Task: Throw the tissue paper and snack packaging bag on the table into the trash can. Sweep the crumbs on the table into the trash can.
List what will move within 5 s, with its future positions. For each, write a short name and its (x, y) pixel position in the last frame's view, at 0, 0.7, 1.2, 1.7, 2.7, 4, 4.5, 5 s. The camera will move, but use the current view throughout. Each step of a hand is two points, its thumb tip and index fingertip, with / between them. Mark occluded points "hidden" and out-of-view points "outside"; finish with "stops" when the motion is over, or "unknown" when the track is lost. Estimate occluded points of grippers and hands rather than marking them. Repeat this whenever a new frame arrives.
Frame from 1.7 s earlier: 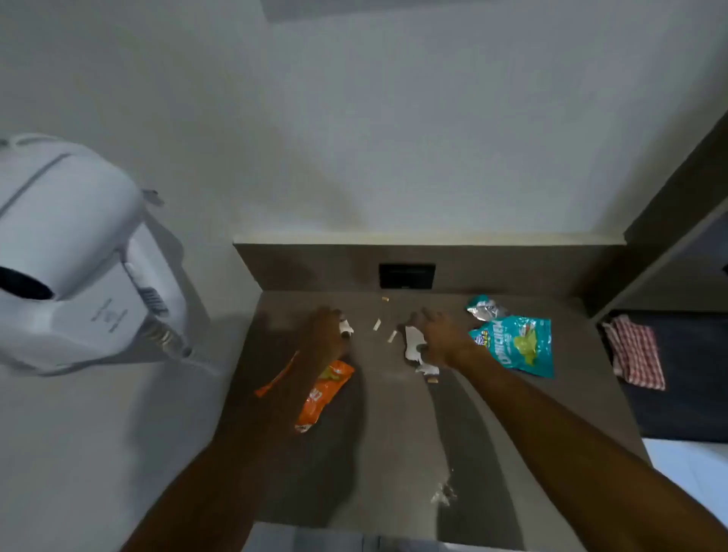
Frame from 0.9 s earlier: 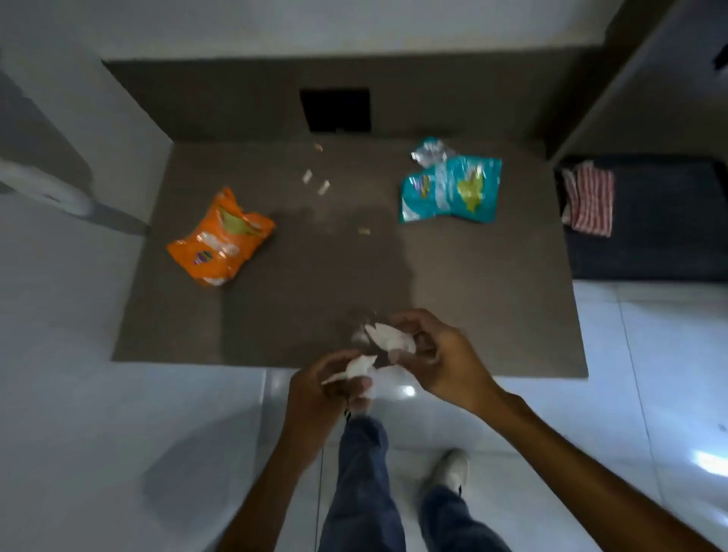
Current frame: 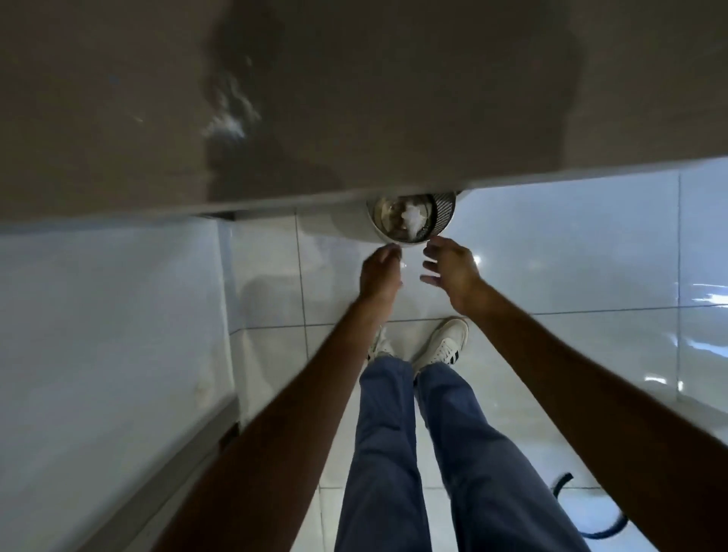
orange snack bag: outside outside outside (379, 297) (429, 221) stops
teal snack bag: hidden outside outside (421, 310) hidden outside hidden hidden
left hand: (397, 250)/(398, 247) outside outside (411, 336)/(417, 321) (418, 265)/(393, 204) outside outside outside
right hand: (432, 246)/(425, 239) outside outside (442, 313)/(437, 304) (454, 261)/(464, 197) outside outside outside

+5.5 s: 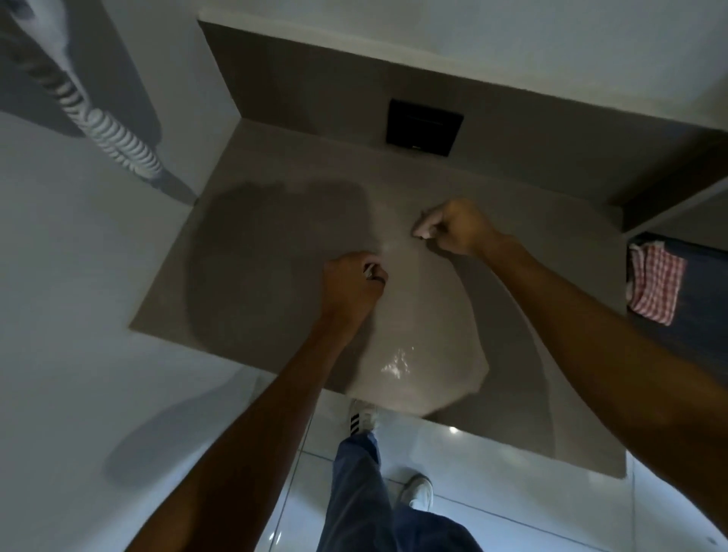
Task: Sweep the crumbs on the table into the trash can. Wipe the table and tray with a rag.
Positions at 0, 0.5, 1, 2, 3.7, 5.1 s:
round metal trash can: (486, 460) (486, 460) (486, 460) (486, 460) (431, 390) (327, 438)
red and white checkered rag: (655, 281) (655, 281) (655, 275) (655, 264) hidden (343, 207)
left hand: (377, 272)/(381, 262) (441, 450)/(445, 439) (430, 429)/(431, 422) (568, 343)/(554, 298) (415, 434)/(392, 418) (309, 457)/(310, 427)
right hand: (437, 237)/(424, 238) (454, 391)/(442, 388) (449, 433)/(452, 430) (678, 297)/(710, 277) (441, 418)/(445, 413) (340, 231)/(340, 197)

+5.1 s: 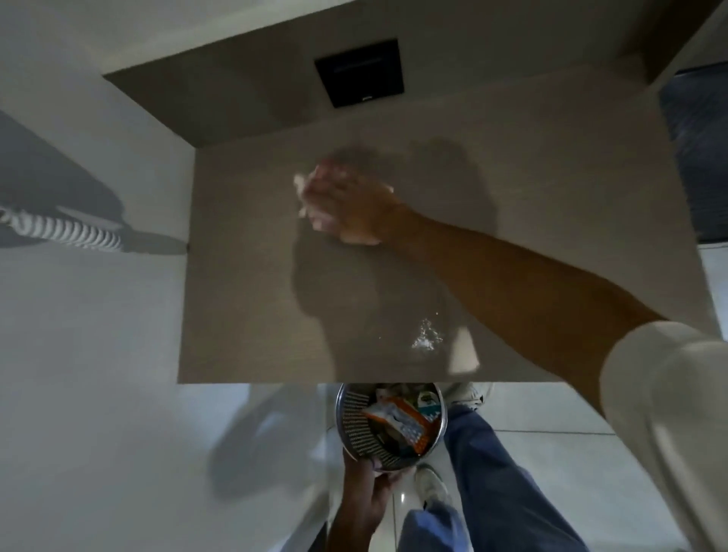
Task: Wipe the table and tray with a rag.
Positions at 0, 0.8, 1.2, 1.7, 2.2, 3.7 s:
round metal trash can: (390, 423) (366, 451) (414, 481) (503, 478) (506, 375) (583, 446)
red and white checkered rag: (324, 196) (358, 340) (441, 362) (596, 310) (596, 310) (647, 299)
left hand: (377, 447)/(370, 418) (360, 465)/(357, 438) (399, 516)/(387, 472) (498, 530)/(462, 475) (498, 397)/(472, 379) (556, 334)/(548, 292)
right hand: (321, 225)/(310, 189) (364, 409)/(328, 370) (453, 439)/(442, 419) (633, 436)/(642, 416) (525, 390)/(532, 383) (684, 338)/(669, 288)

